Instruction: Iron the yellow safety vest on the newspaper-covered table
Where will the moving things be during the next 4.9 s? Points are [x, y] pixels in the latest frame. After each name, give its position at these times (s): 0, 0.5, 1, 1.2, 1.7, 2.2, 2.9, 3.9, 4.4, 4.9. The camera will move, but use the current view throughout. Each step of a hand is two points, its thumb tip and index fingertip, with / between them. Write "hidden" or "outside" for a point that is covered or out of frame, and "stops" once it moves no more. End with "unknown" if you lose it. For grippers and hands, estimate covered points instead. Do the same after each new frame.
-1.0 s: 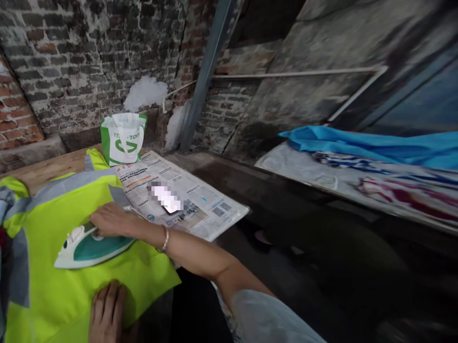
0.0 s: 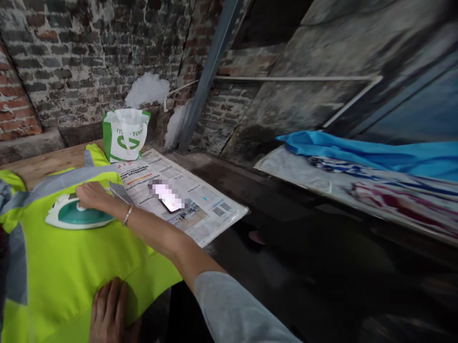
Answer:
white and teal clothes iron: [80, 212] [76, 243] [66, 217] [77, 246] [85, 207] [83, 214] [79, 212] [85, 248] [72, 200] [88, 252]
right hand: [80, 201]/[80, 198] [76, 224]/[77, 223] [62, 201]/[63, 203] [77, 232]/[80, 227] [86, 196]/[88, 193] [84, 204]/[85, 197] [80, 197]/[81, 199] [86, 227]/[88, 228] [71, 182]/[72, 187] [87, 231]/[89, 231]

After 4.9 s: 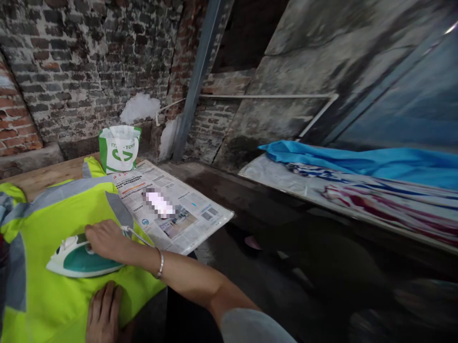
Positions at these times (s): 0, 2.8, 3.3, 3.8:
white and teal clothes iron: [86, 257] [74, 232] [75, 202] [87, 252]
right hand: [85, 237]/[88, 237] [66, 214]/[68, 222] [71, 188]/[71, 195] [89, 233]/[90, 234]

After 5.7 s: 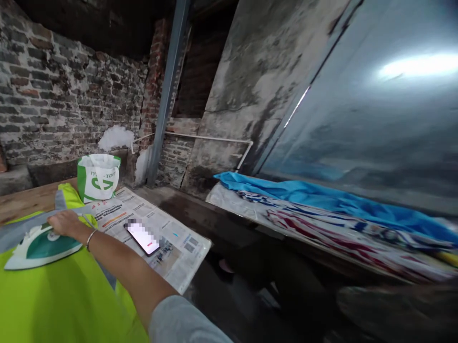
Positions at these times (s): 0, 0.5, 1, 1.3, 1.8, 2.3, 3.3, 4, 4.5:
white and teal clothes iron: [46, 246] [52, 243] outside [33, 276] [45, 297] [60, 283] [13, 336] outside [63, 255]
right hand: [51, 230]/[53, 228] [52, 235]/[55, 228] [54, 324]/[62, 310] [32, 254]/[34, 258] [26, 266]/[35, 258] [77, 264]/[76, 250] [77, 254]/[76, 242] [85, 308]/[76, 280] [102, 327]/[91, 301]

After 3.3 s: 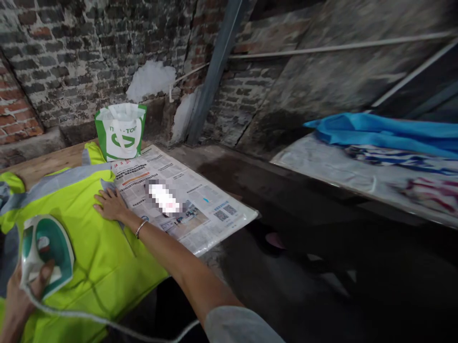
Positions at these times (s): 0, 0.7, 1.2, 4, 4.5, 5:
white and teal clothes iron: [45, 253] [56, 269] [80, 206] [41, 226] [49, 260] [65, 214]
left hand: [55, 260]/[44, 256] [57, 283]/[55, 266] [85, 210]/[82, 204] [49, 230]/[43, 227] [52, 271]/[46, 266] [70, 218]/[66, 215]
right hand: [95, 206]/[96, 196] [100, 245]/[95, 225] [112, 260]/[105, 241] [111, 220]/[109, 208] stops

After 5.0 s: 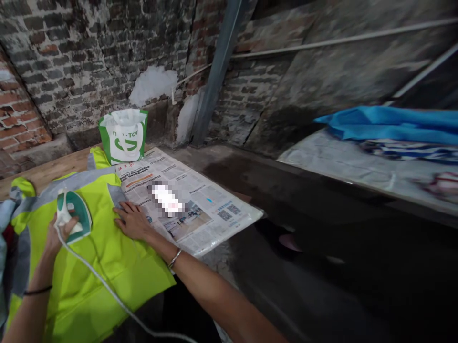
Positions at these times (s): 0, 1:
white and teal clothes iron: [72, 214] [91, 196]
left hand: [77, 218]/[73, 215] [95, 193]/[91, 193]

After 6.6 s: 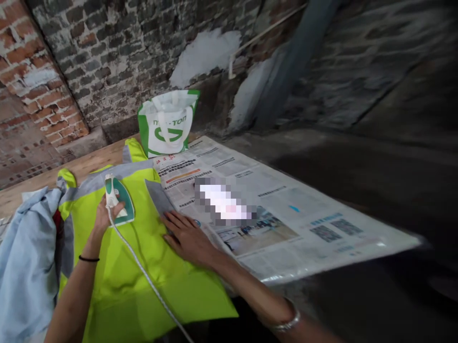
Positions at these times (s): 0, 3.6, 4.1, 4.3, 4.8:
white and teal clothes iron: [118, 200] hidden [94, 258] [105, 241] [114, 218]
right hand: [165, 234]/[158, 219] [172, 229]/[160, 218] stops

